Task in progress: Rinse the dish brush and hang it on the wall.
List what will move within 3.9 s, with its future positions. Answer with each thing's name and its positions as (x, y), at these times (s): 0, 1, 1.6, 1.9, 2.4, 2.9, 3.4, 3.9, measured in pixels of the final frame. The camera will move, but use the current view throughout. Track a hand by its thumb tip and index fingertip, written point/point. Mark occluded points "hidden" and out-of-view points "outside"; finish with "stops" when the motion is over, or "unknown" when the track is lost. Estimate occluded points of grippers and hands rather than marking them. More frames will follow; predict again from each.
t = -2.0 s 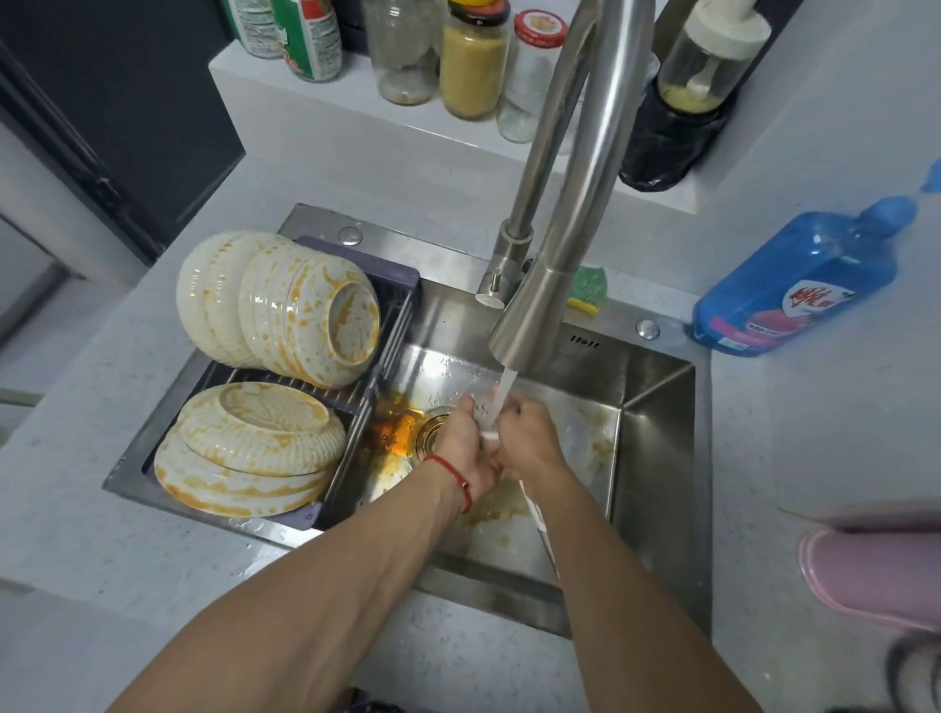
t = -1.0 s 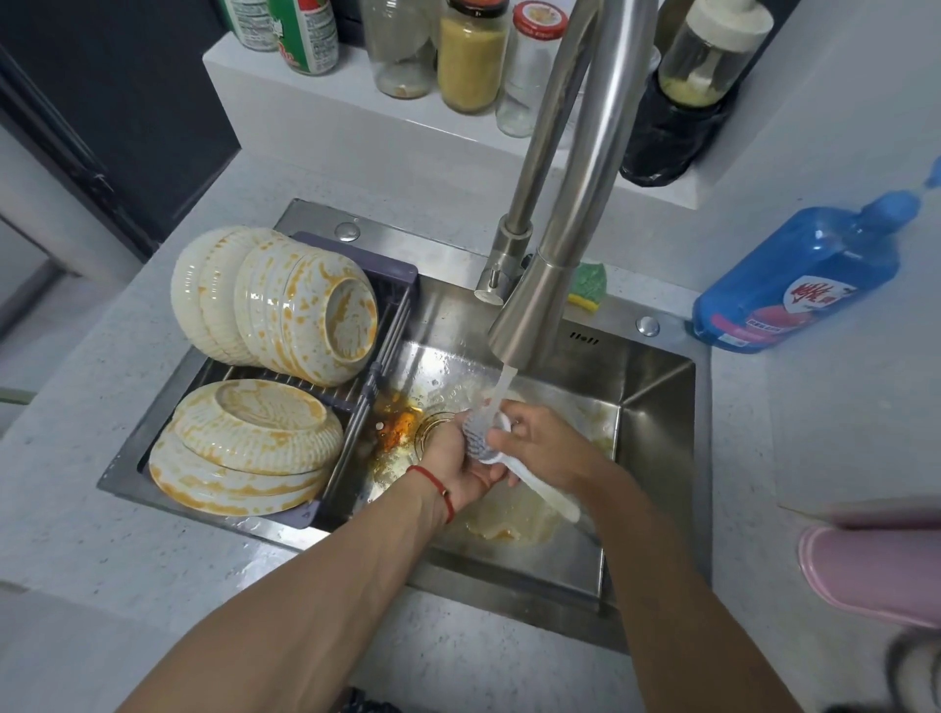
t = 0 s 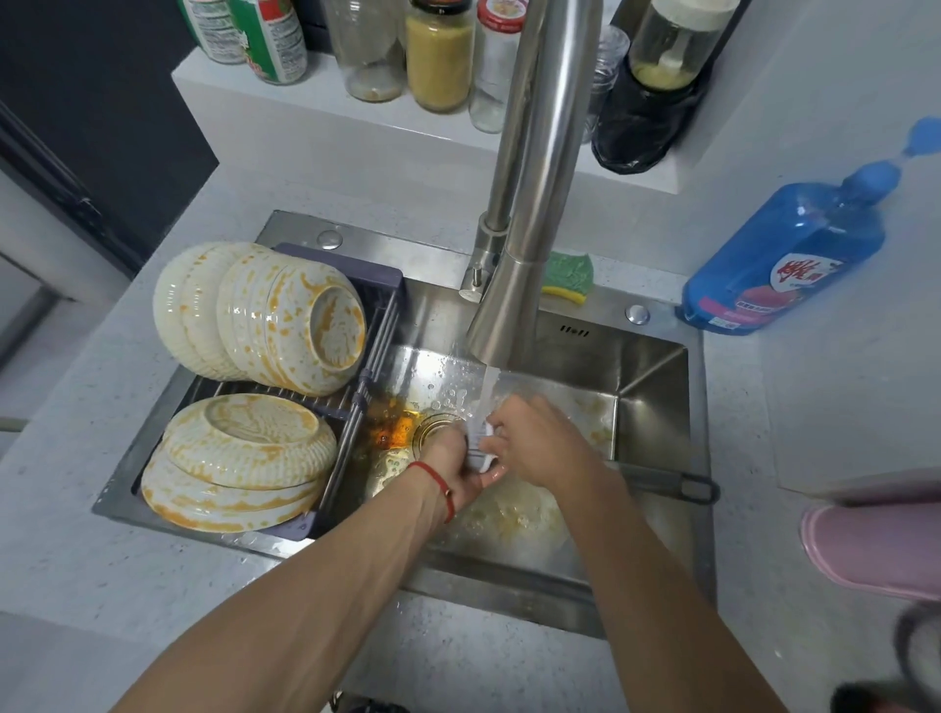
white dish brush with grey handle: (581, 468) (579, 461) (543, 444) (531, 466) (604, 405) (566, 498) (566, 500) (924, 344)
left hand: (475, 429)/(496, 424) (471, 375)/(492, 405) (467, 385)/(471, 400) (478, 390)/(495, 420) (406, 450)/(416, 451) (420, 440)/(424, 441) (501, 466)/(531, 451) (736, 380)/(714, 375)
right hand: (484, 435)/(495, 429) (477, 439)/(472, 422) (528, 447)/(553, 440) (525, 465)/(530, 458) (597, 434)/(607, 404) (579, 501)/(583, 486) (585, 519)/(588, 512) outside

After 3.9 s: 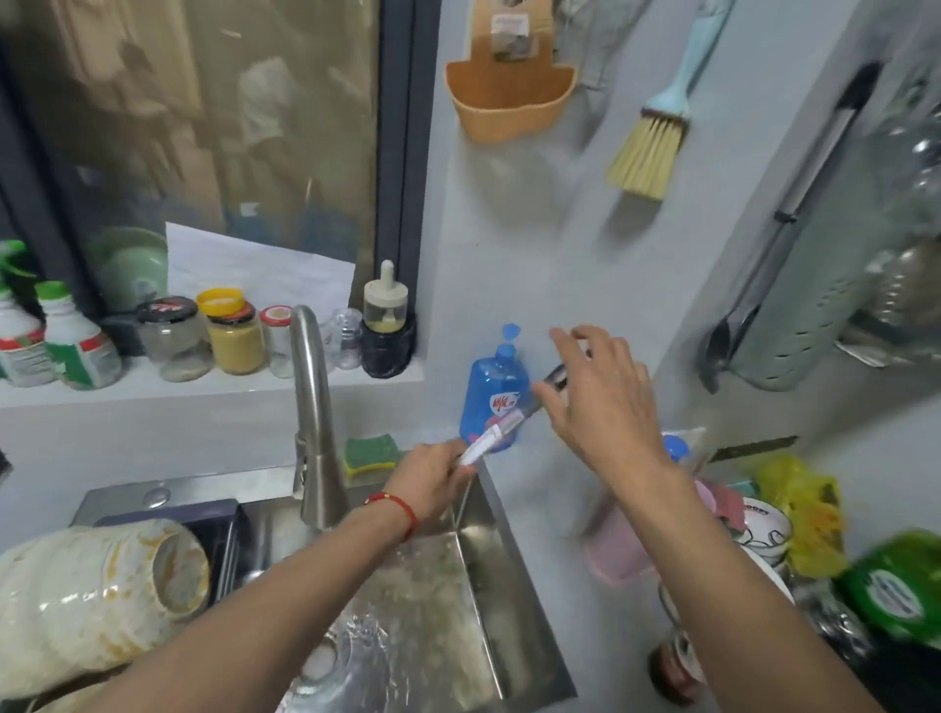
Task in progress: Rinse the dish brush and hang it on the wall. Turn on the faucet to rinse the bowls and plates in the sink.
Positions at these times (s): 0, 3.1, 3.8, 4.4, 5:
stack of small blue-patterned plates: hidden outside (121, 705) (359, 590) (436, 550)
left hand: (471, 464)/(463, 467) outside/(158, 684) outside/(105, 659) (320, 592)/(314, 590) (426, 568)/(416, 568)
right hand: (536, 380)/(554, 339) (324, 645)/(324, 644) outside/(167, 651) (433, 562)/(426, 530) (478, 576)/(462, 558)

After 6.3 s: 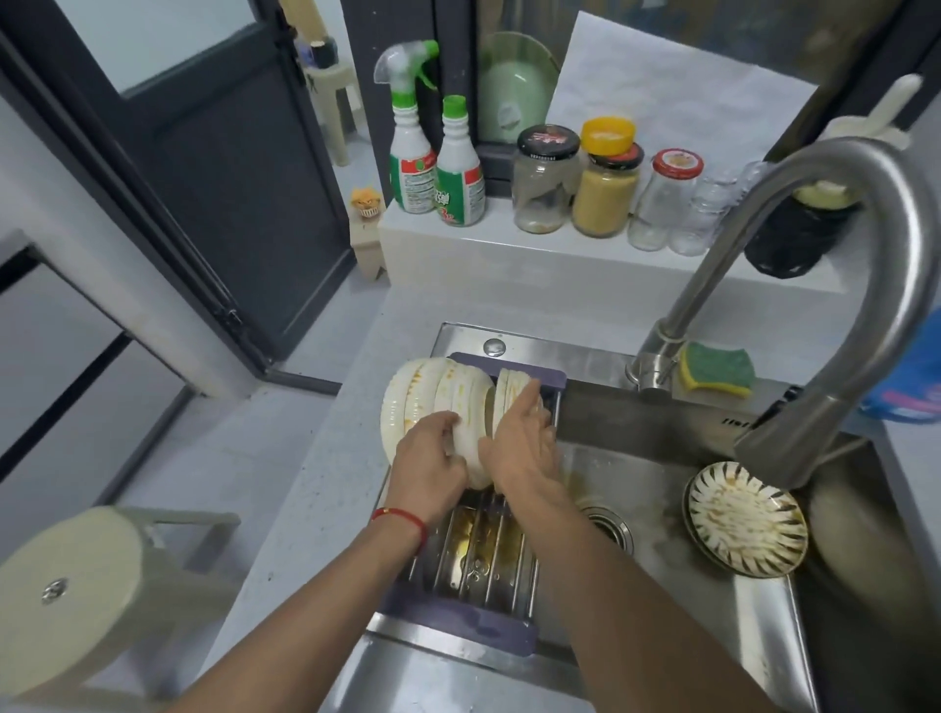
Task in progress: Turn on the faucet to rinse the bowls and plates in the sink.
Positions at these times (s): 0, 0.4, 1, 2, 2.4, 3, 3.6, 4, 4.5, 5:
stack of blue-patterned bowls: (507, 412) (526, 430) (667, 509) (753, 517) (758, 516) stops
stack of cream bowls: (432, 415) (440, 415) (438, 416) (450, 420) (450, 420) (449, 417) (499, 434) (518, 447) (680, 572) (707, 637)
cream bowl with dark rim: hidden hidden hidden hidden hidden hidden (481, 433) (531, 451) (766, 590) (804, 636)
left hand: (450, 453)/(454, 413) (476, 459)/(465, 409) (481, 461)/(463, 419) (665, 568)/(667, 540) (616, 555)/(626, 524) (404, 392)/(418, 407) (463, 458)/(456, 448) (489, 446)/(472, 445) (696, 612)/(680, 569) (725, 622)/(730, 572)
right hand: (487, 445)/(541, 380) (533, 418)/(590, 369) (734, 540)/(725, 515) (769, 547)/(803, 555) (744, 539)/(808, 554) (429, 406)/(495, 378) (525, 420)/(558, 383) (587, 464)/(581, 440) (787, 616)/(765, 554) (821, 629)/(823, 611)

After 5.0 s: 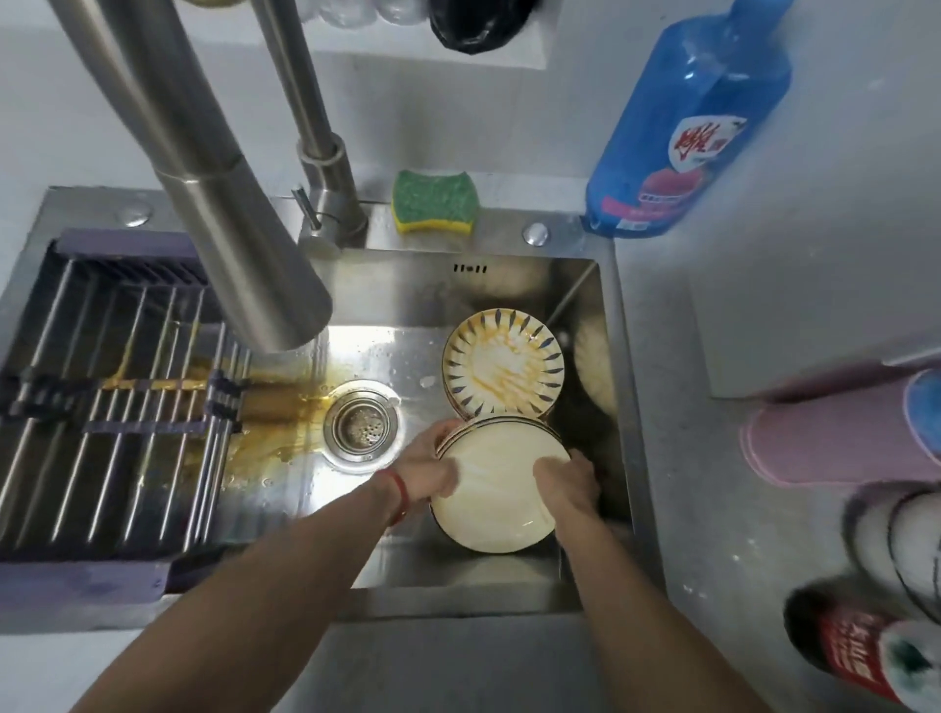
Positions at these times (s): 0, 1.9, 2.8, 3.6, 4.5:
steel faucet with pull-out spray head: (250, 257) (250, 257) outside outside outside
left hand: (446, 486)/(471, 432) (329, 361)/(374, 368) (63, 534)/(105, 533) (58, 556)/(109, 533) (86, 549)/(124, 529)
right hand: (547, 466)/(561, 446) (329, 372)/(356, 368) outside outside outside

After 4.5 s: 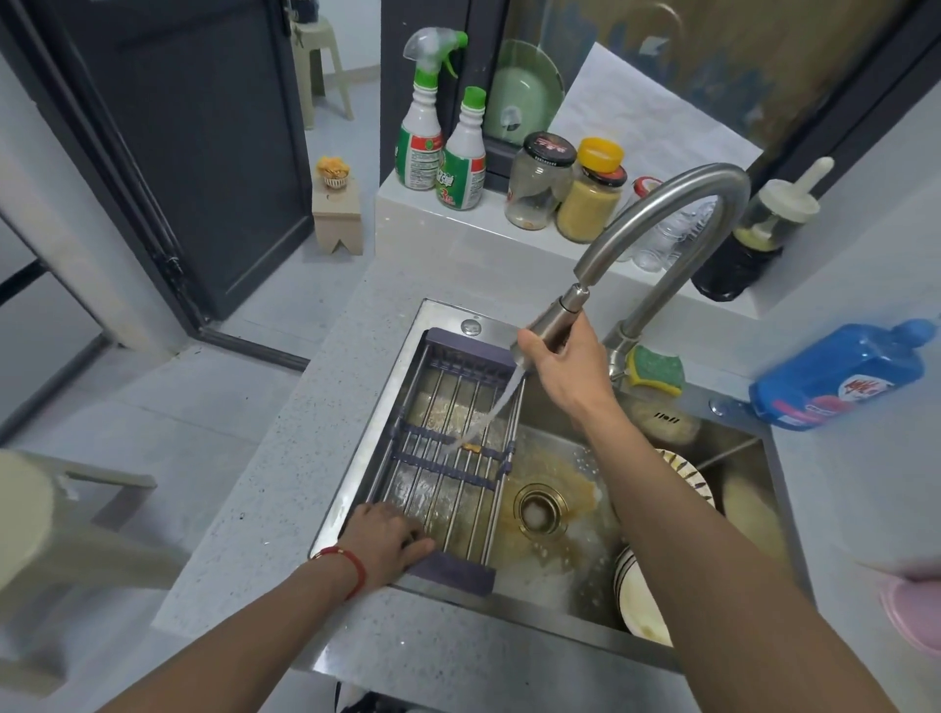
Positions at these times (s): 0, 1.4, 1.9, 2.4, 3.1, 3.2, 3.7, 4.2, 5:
steel faucet with pull-out spray head: (547, 328) (556, 361) (598, 384) (629, 402) (690, 392) (698, 404) (682, 405) (672, 401) (682, 400)
left hand: (435, 541)/(420, 538) (393, 510)/(403, 502) (470, 467)/(477, 471) (507, 457)/(525, 451) (757, 349)/(712, 336) (758, 363)/(721, 349) (690, 484)/(654, 438) (706, 419)/(689, 401) (600, 564)/(599, 545)
right hand: (518, 327)/(539, 323) (526, 364)/(543, 358) (571, 401)/(588, 389) (602, 432)/(618, 414) (681, 402)/(679, 376) (693, 417)/(687, 380) (687, 576)/(680, 549) (684, 577)/(682, 544) (683, 567)/(676, 538)

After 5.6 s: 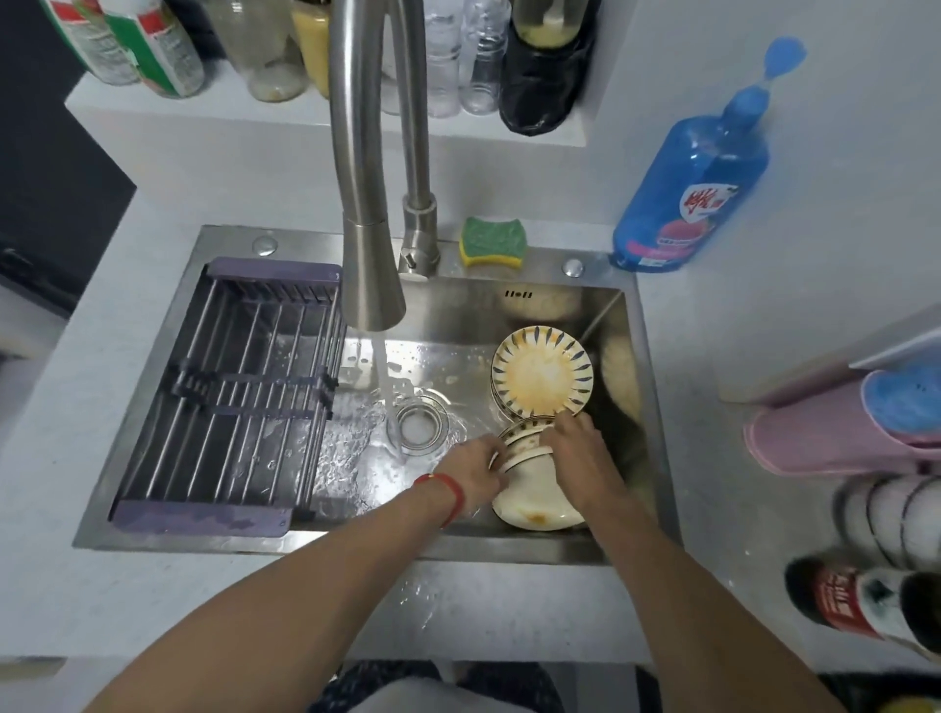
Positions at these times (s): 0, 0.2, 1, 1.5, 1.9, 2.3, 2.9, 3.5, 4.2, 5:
cream bowl with dark rim: (541, 490) (538, 489) (407, 410) (405, 401) (402, 404) (407, 414) (398, 404) (410, 401) (401, 427) (409, 416)
left hand: (502, 473)/(503, 451) (482, 474)/(481, 455) (321, 379)/(362, 409) (327, 398)/(364, 411) (321, 399)/(366, 417) (337, 421)/(375, 435) (379, 350)/(391, 383) (371, 390)/(386, 418) (389, 400)/(379, 411) (371, 369)/(352, 367)
right hand: (563, 453)/(546, 440) (572, 466)/(554, 450) (340, 445)/(325, 404) (372, 452)/(370, 431) (372, 468)/(354, 451) (367, 437)/(363, 391) (399, 431)/(394, 423) (399, 363)/(422, 369) (349, 381)/(366, 371) (416, 393)/(430, 402)

